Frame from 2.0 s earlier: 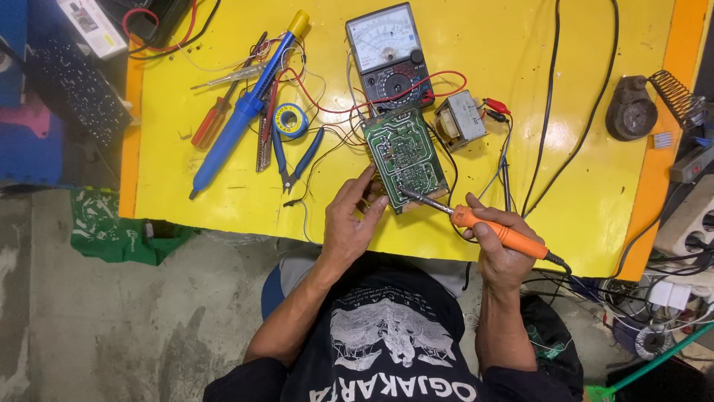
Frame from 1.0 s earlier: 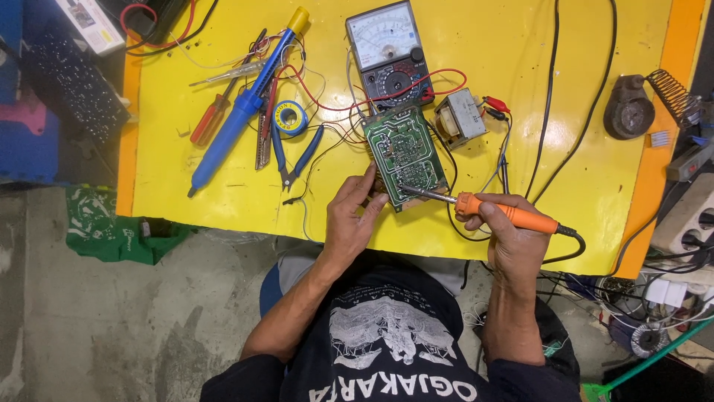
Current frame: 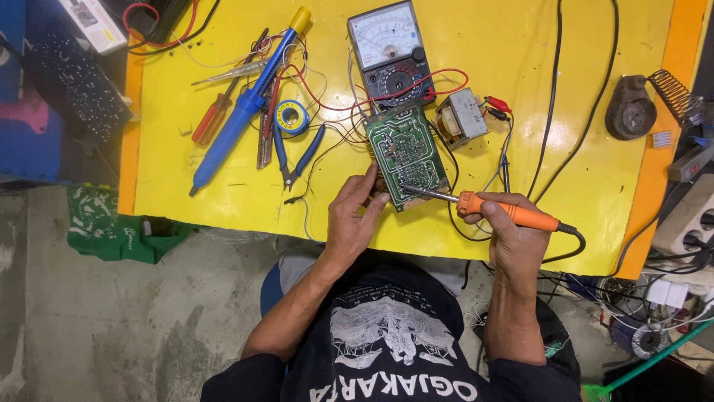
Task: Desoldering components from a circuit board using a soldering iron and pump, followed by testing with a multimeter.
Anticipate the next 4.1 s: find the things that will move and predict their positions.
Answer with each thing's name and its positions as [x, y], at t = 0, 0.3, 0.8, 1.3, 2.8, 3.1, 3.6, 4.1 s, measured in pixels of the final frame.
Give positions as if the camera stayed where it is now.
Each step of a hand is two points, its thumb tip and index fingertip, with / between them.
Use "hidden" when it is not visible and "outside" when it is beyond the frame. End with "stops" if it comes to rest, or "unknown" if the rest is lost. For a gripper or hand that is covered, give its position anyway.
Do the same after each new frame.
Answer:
orange soldering iron: [500, 211] [499, 213] [496, 215] [534, 213] [501, 220] [500, 223] [509, 220] [441, 201]
blue desoldering pump with yellow cap: [249, 102] [249, 102] [227, 95] [328, 235] [305, 178] [308, 178] [346, 192] [360, 199]
left hand: [385, 197]/[375, 164] [293, 148]/[293, 127] [238, 112]/[221, 99] [318, 249]/[325, 210] [318, 181]/[301, 168] [322, 185]/[308, 165] [372, 194]/[362, 183] [380, 206]/[376, 197]
right hand: [480, 202]/[484, 190] [477, 204]/[483, 192] [476, 209]/[483, 196] [541, 242]/[544, 204] [490, 215]/[496, 206] [484, 223]/[492, 212] [503, 208]/[496, 205] [407, 214]/[429, 189]

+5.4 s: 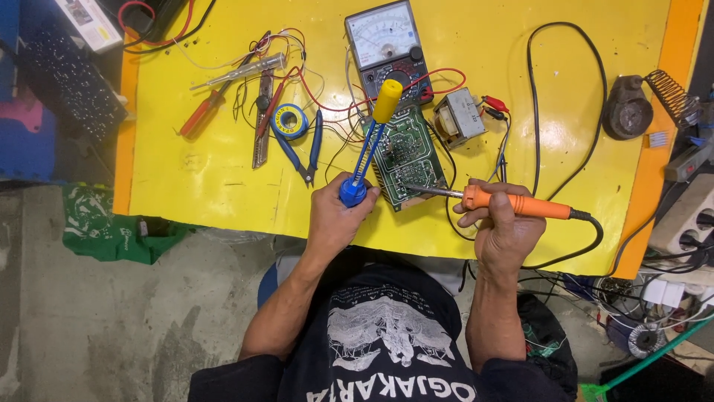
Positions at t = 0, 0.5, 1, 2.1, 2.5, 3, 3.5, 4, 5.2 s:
orange soldering iron: [502, 202] [500, 201] [498, 197] [497, 195] [497, 201] [497, 199] [496, 203] [495, 203] [517, 215]
blue desoldering pump with yellow cap: [353, 192] [353, 192] [356, 192] [359, 191] [343, 193] [331, 192] [313, 186] [288, 173] [268, 194]
left hand: [375, 194]/[366, 190] [375, 195]/[367, 190] [378, 196]/[370, 190] [380, 195]/[370, 191] [367, 191]/[359, 188] [356, 189]/[349, 186] [339, 187]/[331, 167] [271, 207]/[292, 134] [251, 241]/[258, 149]
right hand: [497, 191]/[488, 186] [493, 191]/[484, 188] [488, 186]/[480, 182] [476, 185]/[479, 182] [475, 194]/[480, 191] [481, 189]/[482, 187] [479, 196]/[481, 195] [476, 199]/[479, 197] [500, 210]/[500, 203]

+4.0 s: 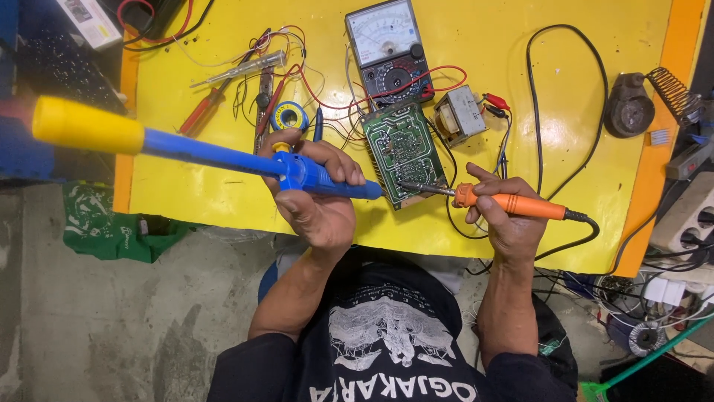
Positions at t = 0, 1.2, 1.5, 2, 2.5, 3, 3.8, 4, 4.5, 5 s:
orange soldering iron: [498, 201] [523, 214] [495, 194] [453, 194] [447, 209] [444, 212] [433, 216] [435, 217] [432, 217] [439, 214]
blue desoldering pump with yellow cap: [290, 171] [270, 192] [266, 127] [321, 138] [334, 150] stops
green circuit board: [404, 154] [404, 154] [404, 154] [399, 158] [400, 165] stops
left hand: [273, 205]/[294, 131] [253, 239]/[259, 147] [289, 128]/[243, 100] [325, 149]/[305, 114] [377, 197]/[372, 190] [381, 197]/[371, 190] [374, 199]/[368, 195] [375, 201]/[370, 195] [376, 203]/[367, 195] [381, 200]/[369, 194]
right hand: [478, 197]/[481, 195] [503, 208]/[502, 201] [458, 200]/[482, 179] [416, 204]/[446, 185] [410, 211]/[438, 202] [409, 212]/[433, 209] [403, 216]/[422, 214] [405, 215]/[425, 212] [403, 218]/[421, 216] [405, 214]/[428, 210]

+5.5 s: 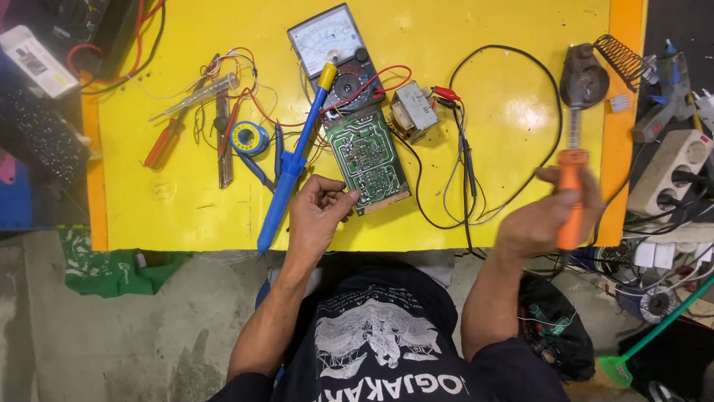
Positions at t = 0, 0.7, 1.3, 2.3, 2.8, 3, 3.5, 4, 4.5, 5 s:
orange soldering iron: [572, 179] [670, 150] [686, 156] [645, 113] stops
blue desoldering pump with yellow cap: [292, 164] [292, 164] [283, 164] [190, 144] stops
red multimeter probe: [229, 128] [229, 128] [229, 128] [227, 116] [226, 108] [229, 192] [279, 198] [280, 204] [298, 220] [291, 221]
black multimeter probe: [470, 170] [470, 170] [470, 170] [470, 170] [470, 170] [470, 170] [485, 157] [487, 209] [450, 232] [389, 200]
left hand: [356, 194]/[344, 193] [280, 198]/[276, 195] [284, 198]/[273, 183] [220, 128]/[227, 88] [193, 61]/[199, 52] [197, 104]/[196, 75] [302, 182]/[263, 161] [296, 194]/[274, 195] [279, 192]/[273, 197] [281, 190]/[273, 191]
right hand: [575, 197]/[581, 167] [684, 156]/[660, 143] [702, 159]/[687, 144] [540, 154]/[534, 149] [449, 205]/[451, 204] [500, 182]/[502, 180] [482, 166]/[490, 159] [481, 218]/[487, 212] [430, 229]/[449, 223] [379, 197]/[371, 196]

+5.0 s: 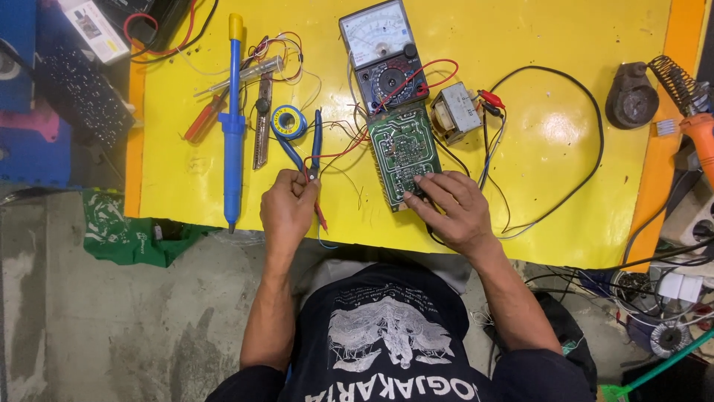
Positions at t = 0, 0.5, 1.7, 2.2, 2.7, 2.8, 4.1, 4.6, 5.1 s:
green circuit board: [405, 156] [425, 159] stops
red multimeter probe: [318, 212] [329, 196] [392, 198] stops
black multimeter probe: [426, 202] [485, 228] [450, 237] [448, 236] [456, 233] stops
left hand: [314, 180]/[305, 181] [322, 188]/[315, 170] [413, 196]/[413, 188] stops
right hand: [416, 198]/[406, 197] [462, 226]/[462, 210] [431, 217]/[434, 207] [429, 214]/[431, 203] [435, 216]/[439, 204] stops

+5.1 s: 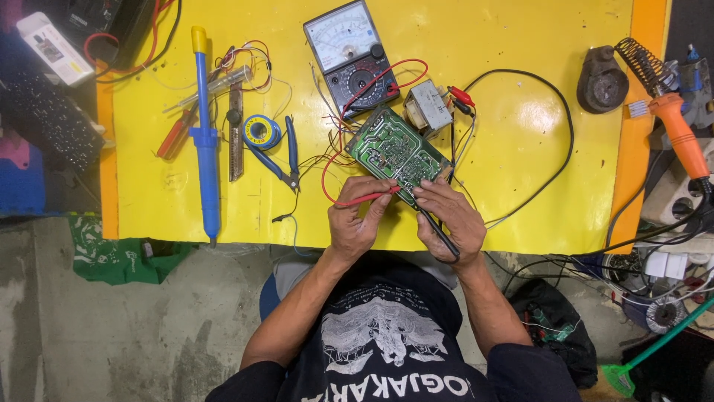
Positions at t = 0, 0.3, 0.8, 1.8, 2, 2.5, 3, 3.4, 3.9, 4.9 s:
green circuit board: [399, 156] [399, 156] [398, 157] [381, 152] stops
red multimeter probe: [369, 198] [369, 198] [366, 194] [332, 196] stops
black multimeter probe: [438, 230] [440, 230] [435, 236] [412, 220] [409, 218] stops
left hand: [389, 194]/[389, 187] [390, 195]/[390, 188] [386, 193]/[386, 187] [350, 192]/[349, 186] stops
right hand: [414, 214]/[416, 203] [415, 214]/[416, 203] [410, 219]/[411, 208] [386, 207]/[386, 196] [384, 204]/[384, 195] stops

